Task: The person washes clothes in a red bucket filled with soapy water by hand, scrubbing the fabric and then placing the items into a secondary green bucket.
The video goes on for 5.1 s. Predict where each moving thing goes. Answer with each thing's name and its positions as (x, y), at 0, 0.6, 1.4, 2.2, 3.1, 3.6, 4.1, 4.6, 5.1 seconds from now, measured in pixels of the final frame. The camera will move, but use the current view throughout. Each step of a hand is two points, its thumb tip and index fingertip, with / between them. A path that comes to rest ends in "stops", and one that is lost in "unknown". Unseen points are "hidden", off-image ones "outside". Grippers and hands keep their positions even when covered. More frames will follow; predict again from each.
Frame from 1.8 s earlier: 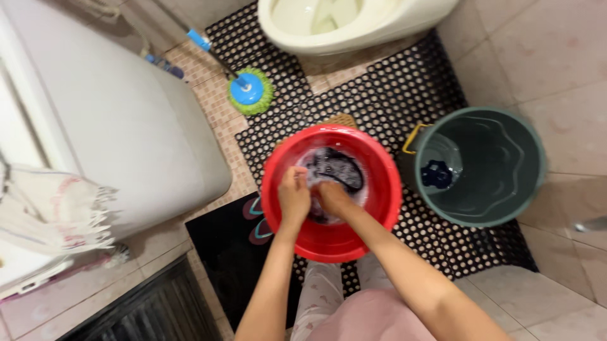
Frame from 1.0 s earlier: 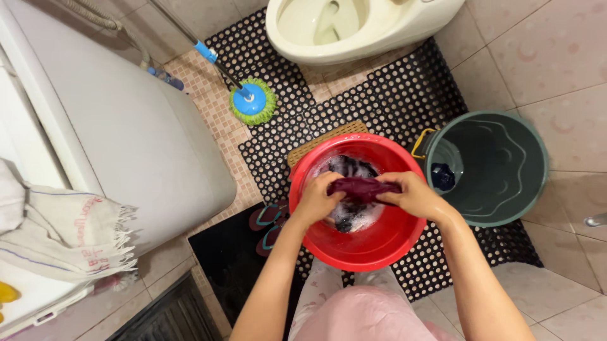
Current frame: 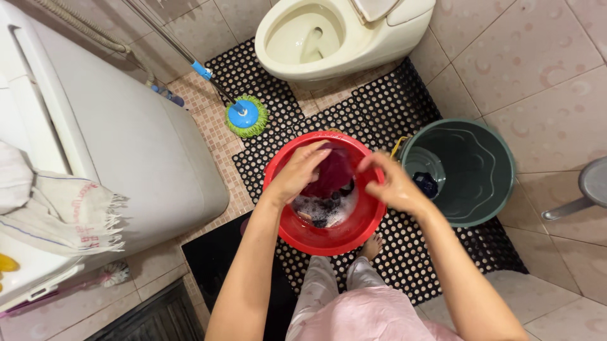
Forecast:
maroon underwear: (332, 172) (332, 176) (336, 185) (328, 192) (330, 196) (333, 190) (335, 182) (339, 173) (336, 179)
left hand: (326, 152)/(335, 145) (306, 148)/(319, 153) (304, 156)/(304, 173) (314, 182)/(311, 186) (321, 182)/(317, 185) (328, 180)/(329, 189) (327, 179)/(333, 184) (329, 159)/(337, 168) (327, 163)/(330, 176)
right hand: (370, 185)/(361, 167) (366, 170)/(353, 172) (381, 191)/(372, 190) (332, 178)/(338, 179) (334, 185)/(337, 190) (324, 163)/(326, 177) (324, 176)/(327, 185) (336, 173)/(334, 183) (326, 179)/(327, 179)

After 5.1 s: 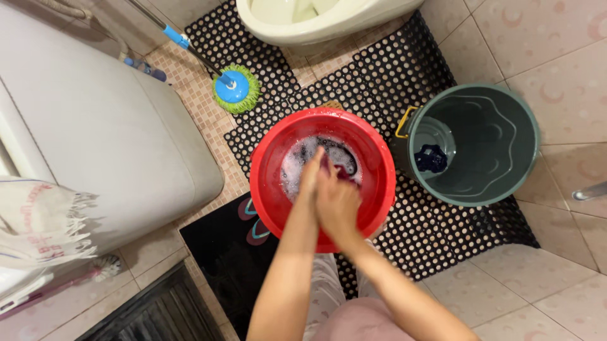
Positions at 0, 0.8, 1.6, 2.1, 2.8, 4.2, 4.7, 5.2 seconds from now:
maroon underwear: (334, 170) (341, 189) (400, 179) (446, 171) (439, 148) stops
left hand: (323, 152)/(327, 167) (331, 168)/(342, 180) (346, 175)/(358, 186) (397, 169)/(399, 162) (291, 166)/(296, 164) (340, 188)/(328, 173) (351, 180)/(351, 172) (311, 160)/(310, 165)
right hand: (321, 175)/(323, 173) (345, 145)/(341, 167) (360, 172)/(355, 189) (516, 165)/(511, 172) (322, 185)/(321, 181) (362, 170)/(352, 164) (372, 165)/(361, 161) (375, 157)/(363, 154)

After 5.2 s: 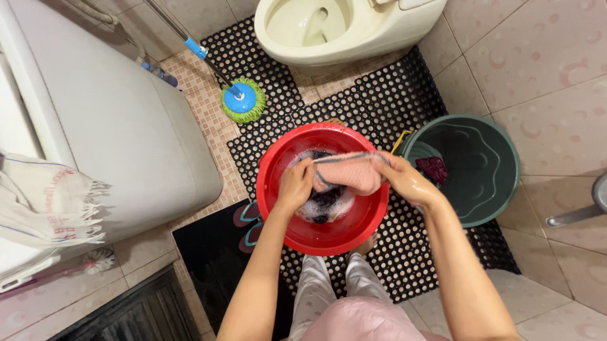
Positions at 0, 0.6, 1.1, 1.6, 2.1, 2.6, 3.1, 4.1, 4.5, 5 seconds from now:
light pink underwear with grey trim: (348, 172) (346, 186) (358, 175) (330, 186) (334, 172) (327, 182) (324, 187) (415, 186) (434, 167) (424, 165)
left hand: (314, 163)/(313, 168) (341, 178)/(349, 184) (368, 163)/(370, 175) (328, 167)/(327, 176) (328, 156)/(335, 171) (323, 164)/(330, 173) (323, 161)/(331, 171) (319, 200)/(320, 196) (308, 196)/(304, 177) (316, 218)/(311, 203)
right hand: (374, 163)/(362, 161) (351, 161)/(348, 172) (362, 167)/(349, 175) (335, 183)/(333, 181) (337, 176)/(335, 188) (330, 187)/(326, 201) (330, 192)/(328, 195) (446, 189)/(448, 185) (460, 165)/(467, 161) (323, 179)/(316, 173)

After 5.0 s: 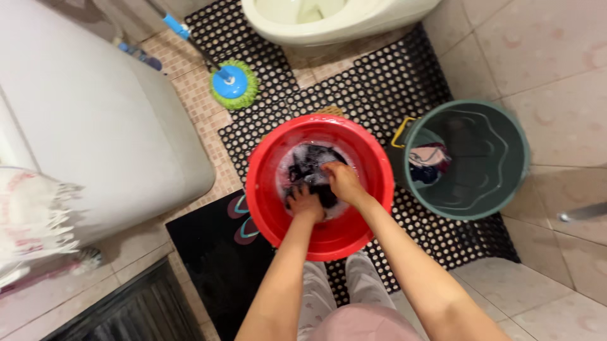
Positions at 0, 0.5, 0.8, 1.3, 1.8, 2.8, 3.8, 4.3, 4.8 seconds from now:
dusty rose underwear: hidden (304, 183) (311, 176) (343, 198) (353, 183) (346, 183) (351, 169) (353, 178) (350, 188)
left hand: (321, 215)/(316, 199) (308, 203)/(310, 199) (314, 197)/(317, 178) (321, 191)/(321, 196) (311, 199)/(306, 187) (319, 205)/(303, 172) (285, 165)/(291, 159) (338, 199)/(327, 169) (340, 196)/(340, 183)
right hand: (329, 175)/(321, 168) (304, 187)/(304, 176) (328, 190)/(320, 185) (379, 197)/(384, 203) (394, 173)/(398, 179) (384, 164)/(374, 163) (422, 155)/(403, 156) (373, 181)/(361, 159) (362, 185)/(357, 169)

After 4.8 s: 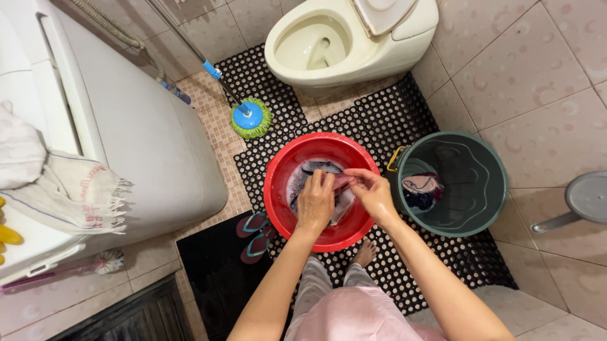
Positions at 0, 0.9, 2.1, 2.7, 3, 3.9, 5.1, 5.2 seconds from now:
dusty rose underwear: (341, 186) (332, 203) (323, 192) (326, 192) (326, 188) (317, 176) (333, 204) (335, 199)
left hand: (333, 191)/(333, 179) (327, 199)/(318, 193) (300, 210)/(296, 206) (317, 223)/(317, 217) (320, 214)/(317, 211) (311, 166)/(317, 172) (331, 186)/(341, 194) (330, 184)/(337, 190)
right hand: (351, 185)/(347, 172) (335, 184)/(328, 180) (352, 199)/(347, 196) (332, 201)/(336, 197) (331, 203)/(334, 205) (315, 182)/(312, 183) (338, 159)/(338, 173) (333, 166)/(336, 176)

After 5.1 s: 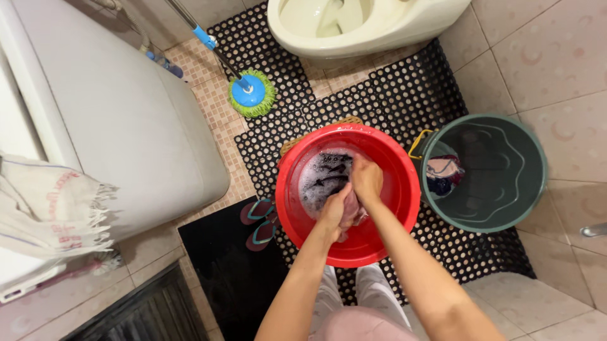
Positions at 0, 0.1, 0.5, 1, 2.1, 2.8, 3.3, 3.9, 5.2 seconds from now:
dusty rose underwear: (351, 205) (353, 199) (348, 197) (346, 201) (341, 165) (345, 189) (346, 189) (344, 193) (337, 185)
left hand: (349, 185)/(359, 193) (348, 183)/(355, 188) (347, 228)/(341, 209) (345, 208)/(341, 202) (339, 156)/(347, 166) (340, 162)/(348, 174) (344, 167)/(358, 175) (321, 226)/(314, 207) (337, 206)/(339, 174)
right hand: (357, 153)/(355, 167) (351, 161)/(353, 171) (355, 203)/(356, 197) (356, 206)/(358, 205) (346, 159)/(339, 175) (348, 143)/(345, 157) (348, 145)/(346, 162) (380, 198)/(377, 193) (350, 198)/(343, 190)

